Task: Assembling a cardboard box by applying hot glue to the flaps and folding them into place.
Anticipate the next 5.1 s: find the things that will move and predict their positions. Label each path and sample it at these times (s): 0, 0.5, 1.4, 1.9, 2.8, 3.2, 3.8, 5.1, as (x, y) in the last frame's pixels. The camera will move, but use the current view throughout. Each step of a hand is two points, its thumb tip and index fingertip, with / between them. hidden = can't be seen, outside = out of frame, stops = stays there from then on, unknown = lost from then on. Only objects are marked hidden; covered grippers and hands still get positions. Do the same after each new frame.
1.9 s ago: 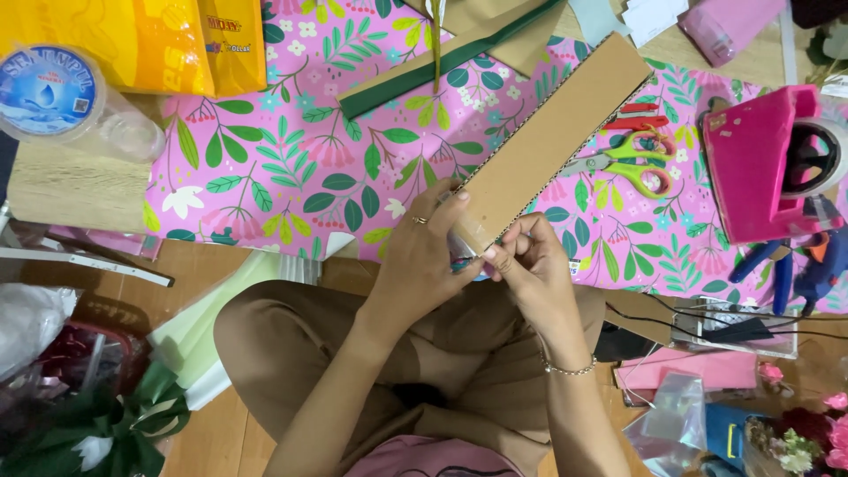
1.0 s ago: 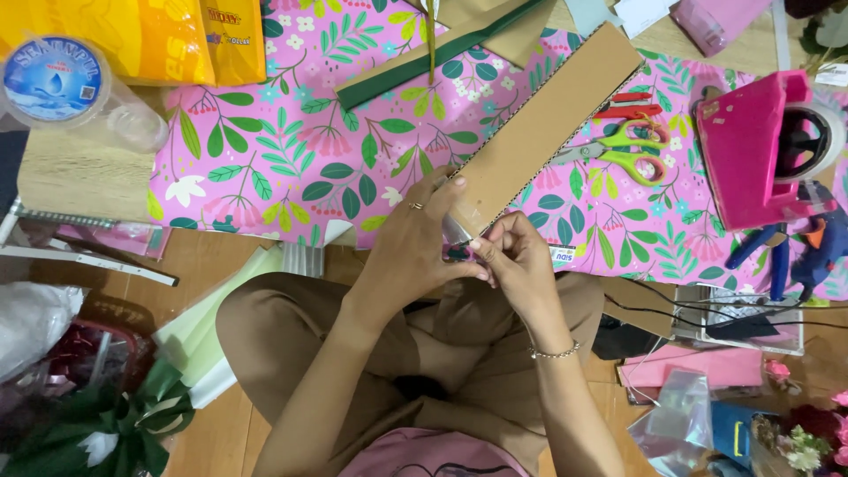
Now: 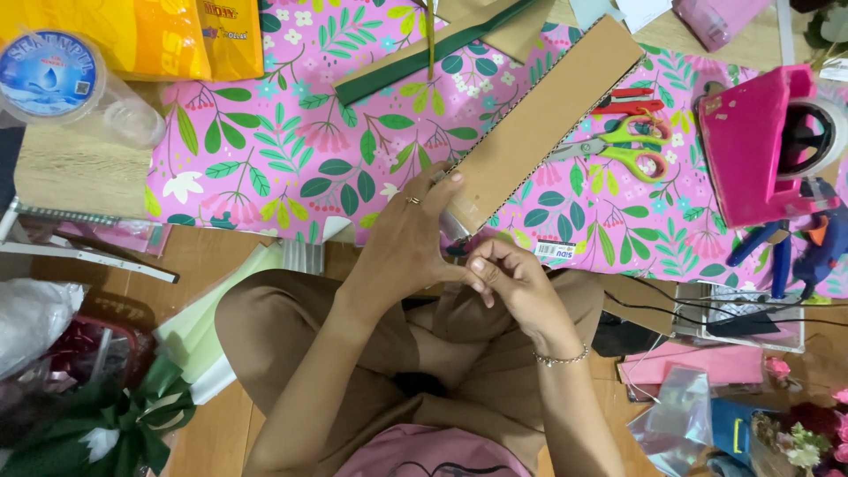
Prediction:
long brown cardboard box: (543, 125) (559, 142) (610, 187) (608, 182) (549, 124) (530, 128) (633, 136) (741, 148)
left hand: (488, 290)/(462, 174) (496, 295)/(453, 169) (567, 296)/(555, 250) (533, 253)/(547, 225) (479, 233)/(470, 181) (441, 211)/(405, 166) (568, 252)/(569, 220) (797, 228)/(787, 214)
right hand: (474, 260)/(471, 270) (502, 284)/(493, 297) (533, 293)/(521, 266) (547, 273)/(531, 268) (575, 281)/(561, 289) (668, 318)/(650, 332) (829, 308)/outside outside

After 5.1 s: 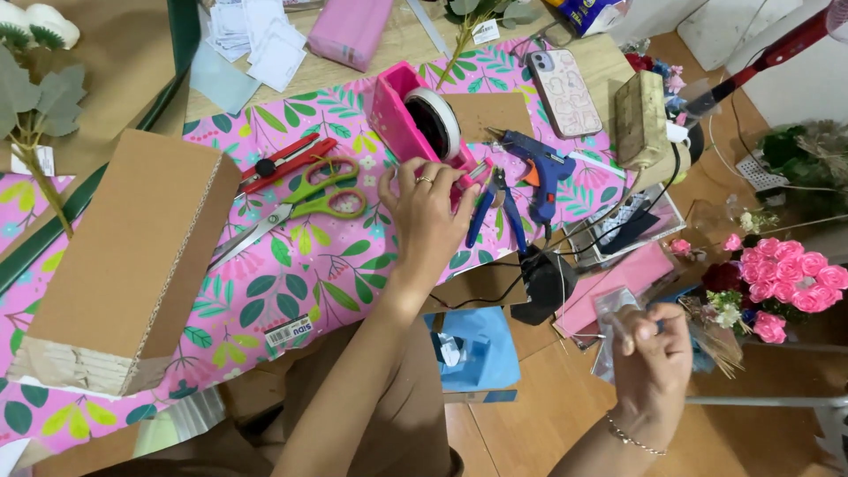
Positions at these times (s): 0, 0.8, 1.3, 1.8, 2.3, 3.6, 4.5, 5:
long brown cardboard box: (129, 258) (129, 258) (129, 258) (129, 258) (129, 258) (129, 258) outside (1, 319)
strip of clear tape: (563, 258) (532, 291) (538, 277) (463, 327) (229, 455) (271, 419) (198, 406) (204, 401)
left hand: (475, 187)/(462, 179) (494, 188)/(480, 204) (495, 197)/(484, 206) (405, 320)/(410, 302) outside/(119, 443) (208, 434)/(226, 422) outside outside
right hand: (643, 331)/(650, 318) (568, 322)/(558, 319) (560, 325)/(547, 326) (533, 357)/(515, 348) (356, 465)/(342, 454) (325, 419)/(311, 414) (314, 385)/(307, 378) (310, 378)/(305, 371)

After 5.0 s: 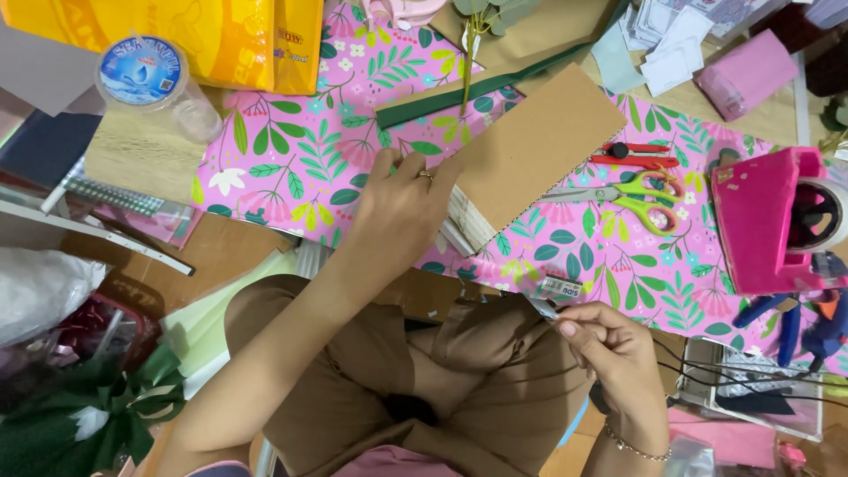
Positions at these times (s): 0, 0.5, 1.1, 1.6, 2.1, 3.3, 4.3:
long brown cardboard box: (527, 156) (528, 158) (521, 153) (518, 155) (520, 158) (519, 164) (510, 147)
strip of clear tape: (527, 291) (526, 298) (521, 295) (517, 296) (516, 291) (493, 265) (450, 230)
left hand: (435, 186)/(455, 145) (443, 188)/(446, 174) (464, 234)/(450, 201) (480, 252)/(445, 202) (479, 248)/(441, 196) (463, 234)/(427, 209) (457, 220)/(432, 179)
right hand: (568, 328)/(562, 319) (562, 331)/(555, 323) (552, 329)/(547, 323) (548, 330)/(543, 323) (548, 330)/(540, 320) (518, 301)/(516, 277) (460, 247)/(461, 245)

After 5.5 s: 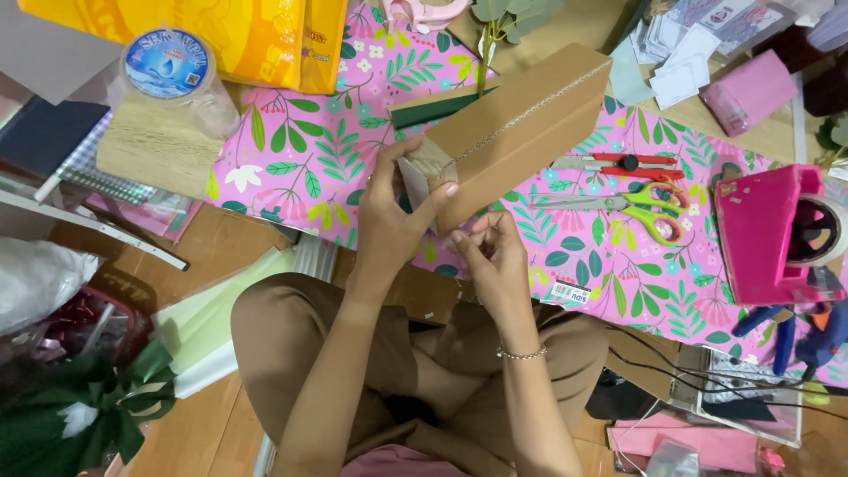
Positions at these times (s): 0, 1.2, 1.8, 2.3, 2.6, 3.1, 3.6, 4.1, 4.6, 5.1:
long brown cardboard box: (506, 135) (618, 236) outside outside outside (584, 405) outside outside outside outside
left hand: (458, 188)/(419, 139) (422, 289)/(458, 267) outside outside outside outside outside outside outside outside
right hand: (456, 235)/(472, 232) (488, 385)/(542, 346) outside outside outside outside/(720, 453) outside outside outside outside

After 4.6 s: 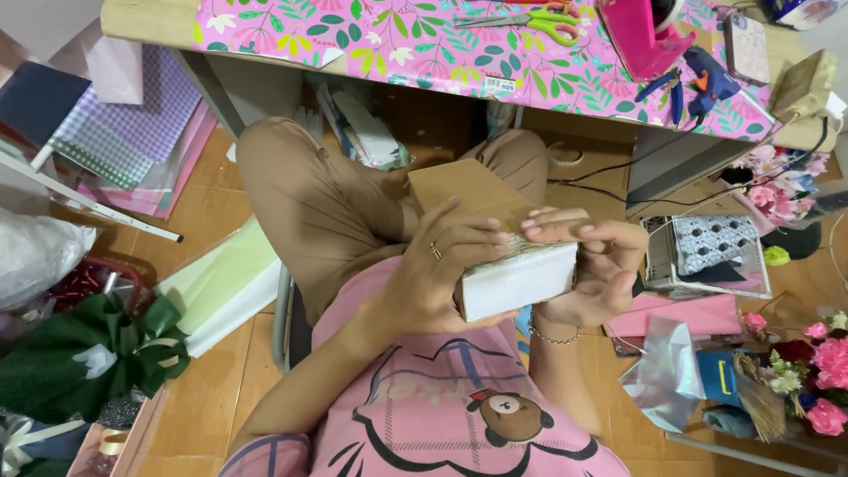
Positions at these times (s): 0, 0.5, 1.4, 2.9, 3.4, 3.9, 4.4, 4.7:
long brown cardboard box: (493, 236) (502, 235) (538, 230) (499, 226) (476, 214) (432, 208) (511, 139) (513, 33)
left hand: (522, 310)/(508, 246) (528, 307)/(515, 242) (472, 244)/(460, 252) (491, 264)/(468, 186) (474, 252)/(444, 196) (430, 243)/(393, 186) (475, 193)/(444, 127) (440, 156)/(435, 150)
right hand: (638, 281)/(588, 237) (651, 283)/(593, 243) (647, 239)/(618, 221) (552, 195)/(532, 191) (539, 198)/(507, 171) (453, 239)/(452, 174) (585, 109)/(551, 96) (630, 8)/(588, 0)

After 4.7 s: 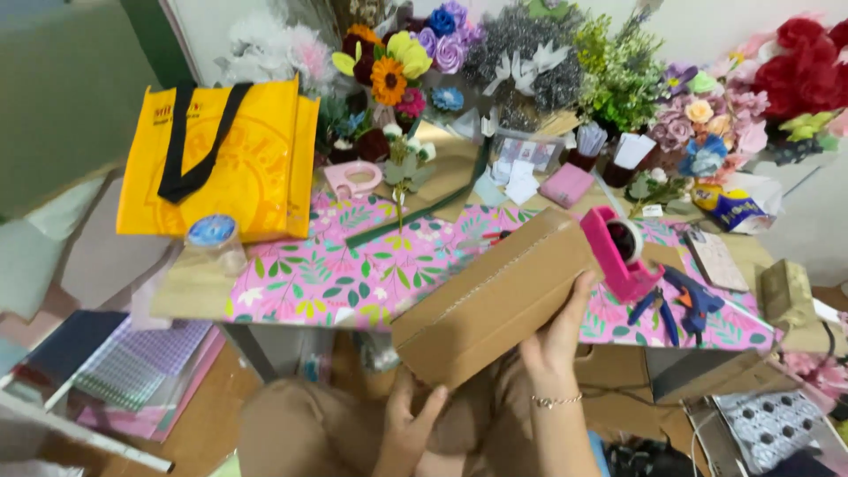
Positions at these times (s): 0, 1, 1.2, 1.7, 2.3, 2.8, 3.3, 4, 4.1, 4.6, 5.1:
long brown cardboard box: (493, 299) (428, 239) (397, 221) (409, 211) (464, 238) (490, 230) stops
green-handled scissors: (550, 279) (550, 279) (484, 216) (505, 231) (544, 236) stops
red utility knife: (498, 236) (498, 236) (498, 236) (503, 226) (517, 229) stops
strip of clear tape: hidden hidden hidden hidden hidden hidden hidden (647, 283) (663, 292) (714, 408) (693, 401)
left hand: (440, 397)/(435, 389) (388, 303)/(385, 292) (353, 280)/(355, 271) (344, 266)/(361, 257) (403, 265)/(417, 261) (383, 285)/(375, 270) (600, 310)/(601, 304) (626, 310)/(623, 296) (631, 309)/(623, 295) (634, 300)/(625, 288) (647, 289)/(626, 302)
right hand: (590, 282)/(553, 264) (495, 236)/(501, 231) (500, 259)/(519, 226) (504, 249)/(529, 224) (630, 265)/(628, 255) (682, 297)/(671, 295) (655, 300)/(645, 298) (662, 291)/(651, 306) (692, 315)/(676, 333) outside outside

